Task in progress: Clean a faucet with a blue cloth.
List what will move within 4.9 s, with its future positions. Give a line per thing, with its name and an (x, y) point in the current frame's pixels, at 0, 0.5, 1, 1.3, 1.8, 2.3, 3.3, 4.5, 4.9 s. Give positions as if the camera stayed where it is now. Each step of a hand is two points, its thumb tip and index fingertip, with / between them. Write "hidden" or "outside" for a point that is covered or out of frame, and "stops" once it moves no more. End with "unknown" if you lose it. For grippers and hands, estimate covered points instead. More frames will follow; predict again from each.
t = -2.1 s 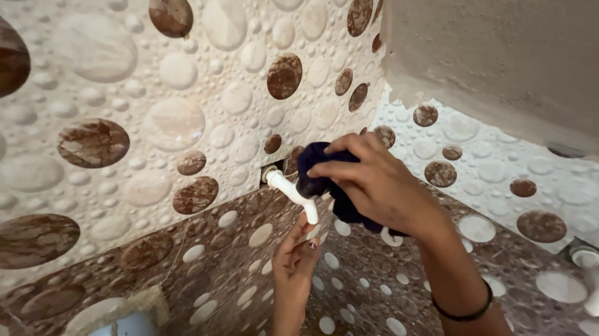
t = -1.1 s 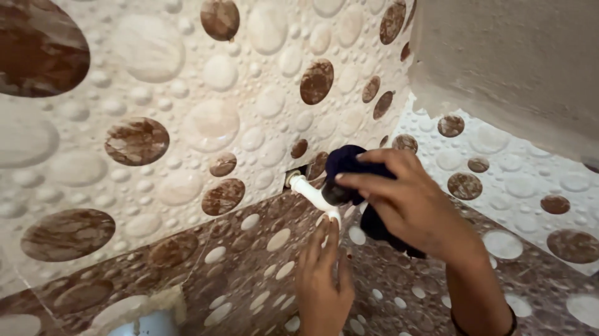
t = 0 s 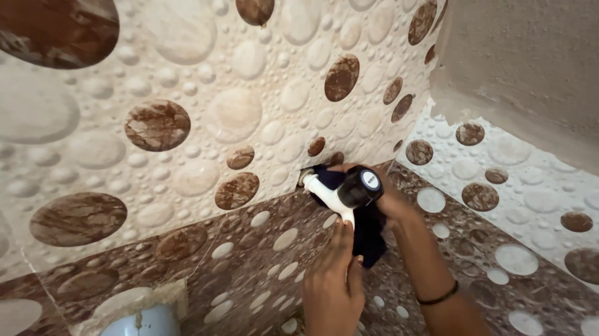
dark blue cloth: (367, 224) (363, 247) (372, 235) (367, 237) (358, 240) (355, 232) (375, 216) (365, 230) (358, 218)
left hand: (351, 261)/(345, 225) (343, 272)/(350, 228) (346, 283)/(344, 226) (343, 280)/(338, 235) (323, 261)/(301, 238) (357, 245)/(336, 218) (389, 237)/(360, 194) (340, 236)/(327, 221) (358, 213)/(335, 186)
right hand: (349, 184)/(335, 176) (366, 232)/(368, 216) (366, 252)/(363, 234) (360, 252)/(359, 236) (376, 257)/(384, 238) (362, 246)/(366, 222) (386, 223)/(395, 191) (378, 247)/(379, 229) (348, 241)/(368, 203)

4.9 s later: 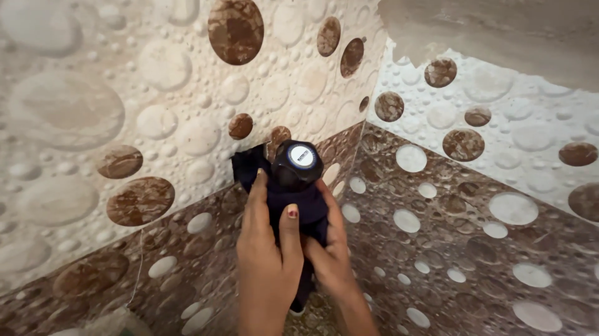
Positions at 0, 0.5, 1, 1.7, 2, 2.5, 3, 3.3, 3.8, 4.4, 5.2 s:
dark blue cloth: (301, 207) (301, 213) (300, 203) (312, 217) (310, 218) (306, 230) (323, 259) (368, 243) (317, 186) (325, 188) (331, 249)
left hand: (290, 206)/(261, 176) (288, 212)/(260, 187) (290, 200)/(261, 175) (305, 218)/(280, 200) (304, 229)/(285, 205) (296, 233)/(298, 221) (316, 273)/(319, 262) (290, 251)/(302, 225) (317, 250)/(296, 209) (315, 256)/(307, 221) (309, 266)/(286, 214)
right hand: (299, 234)/(318, 183) (307, 236)/(306, 194) (303, 227)/(301, 188) (306, 226)/(310, 195) (311, 234)/(306, 191) (319, 246)/(304, 194) (321, 305)/(323, 226) (356, 252)/(364, 206) (340, 206)/(299, 181) (300, 230)/(293, 209) (340, 248)/(296, 239)

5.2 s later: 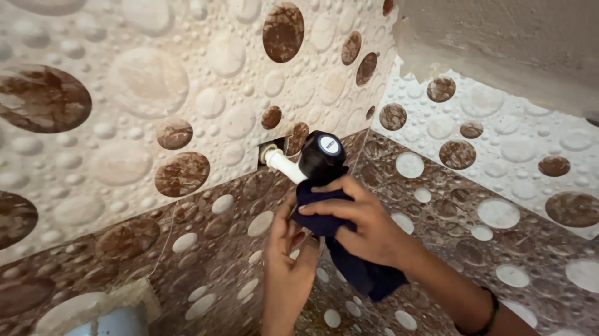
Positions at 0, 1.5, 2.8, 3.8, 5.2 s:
dark blue cloth: (335, 222) (338, 218) (299, 222) (288, 188) (293, 192)
left hand: (315, 238)/(297, 193) (317, 239)/(314, 196) (268, 206)/(266, 200) (281, 193)/(267, 151) (288, 197)/(279, 152)
right hand: (342, 224)/(307, 211) (339, 194)/(348, 172) (317, 244)/(316, 199) (342, 212)/(337, 189) (327, 222)/(316, 200)

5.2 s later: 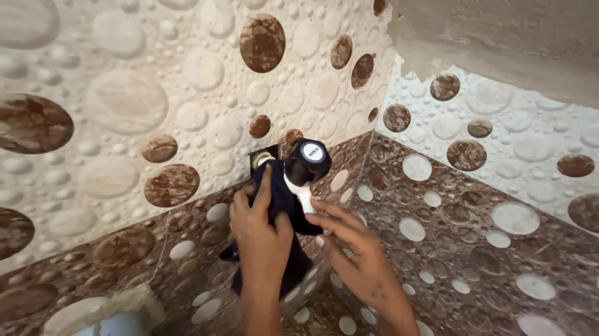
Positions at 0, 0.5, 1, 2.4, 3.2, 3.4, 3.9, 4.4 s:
dark blue cloth: (284, 210) (281, 210) (279, 209) (290, 224) (298, 200) (287, 195) (292, 202) (282, 206)
left hand: (279, 215)/(267, 169) (276, 217)/(268, 168) (270, 216)/(264, 167) (280, 219)/(273, 169) (299, 215)/(288, 159) (304, 212)/(303, 165) (296, 212)/(280, 168) (282, 209)/(268, 163)
right hand: (319, 241)/(307, 218) (320, 237)/(310, 212) (328, 239)/(312, 215) (333, 244)/(311, 218) (333, 242)/(315, 224) (333, 241)/(316, 226) (330, 243)/(312, 226) (334, 246)/(310, 226)

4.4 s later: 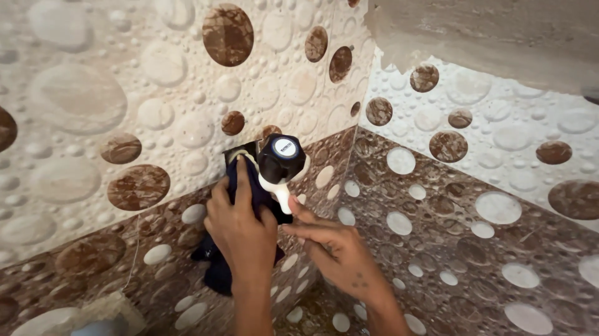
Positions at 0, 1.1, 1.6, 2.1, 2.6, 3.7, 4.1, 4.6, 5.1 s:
dark blue cloth: (257, 205) (261, 211) (266, 218) (269, 214) (276, 221) (283, 249) (291, 251) (284, 242) (287, 242)
left hand: (258, 209)/(241, 162) (261, 219)/(241, 170) (261, 221)/(244, 171) (270, 226)/(247, 178) (276, 237)/(257, 191) (288, 219)/(271, 198) (273, 212)/(277, 198) (261, 200)/(255, 166) (260, 206)/(255, 165)
right hand: (311, 245)/(286, 225) (311, 244)/(288, 227) (311, 243)/(288, 227) (312, 243)/(291, 232) (308, 241)/(297, 242) (309, 220)/(305, 206) (287, 234)/(298, 190) (299, 224)/(302, 197) (311, 223)/(298, 191)

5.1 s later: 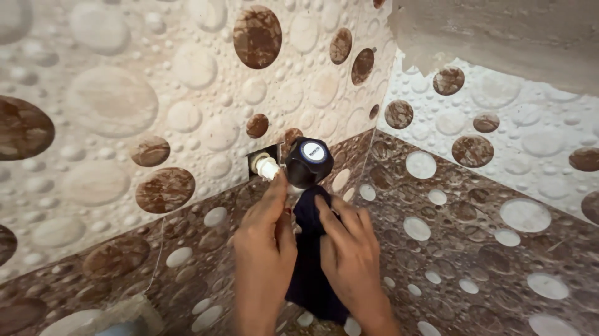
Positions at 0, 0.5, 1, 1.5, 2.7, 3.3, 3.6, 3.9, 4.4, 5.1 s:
dark blue cloth: (309, 252) (351, 243) (323, 257) (314, 248) (312, 257) (354, 253) (315, 271) (318, 263) (331, 273) (317, 272)
left hand: (282, 214)/(278, 172) (283, 220)/(279, 176) (289, 217)/(282, 177) (288, 215)/(281, 179) (286, 219)/(281, 181) (284, 225)/(281, 182) stops
right hand: (333, 232)/(321, 199) (368, 217)/(363, 187) (335, 240)/(324, 208) (330, 237)/(317, 204) (327, 240)/(312, 205) (366, 231)/(351, 201) (326, 247)/(313, 211) (328, 237)/(322, 199) (338, 241)/(327, 211) (325, 242)/(324, 205)

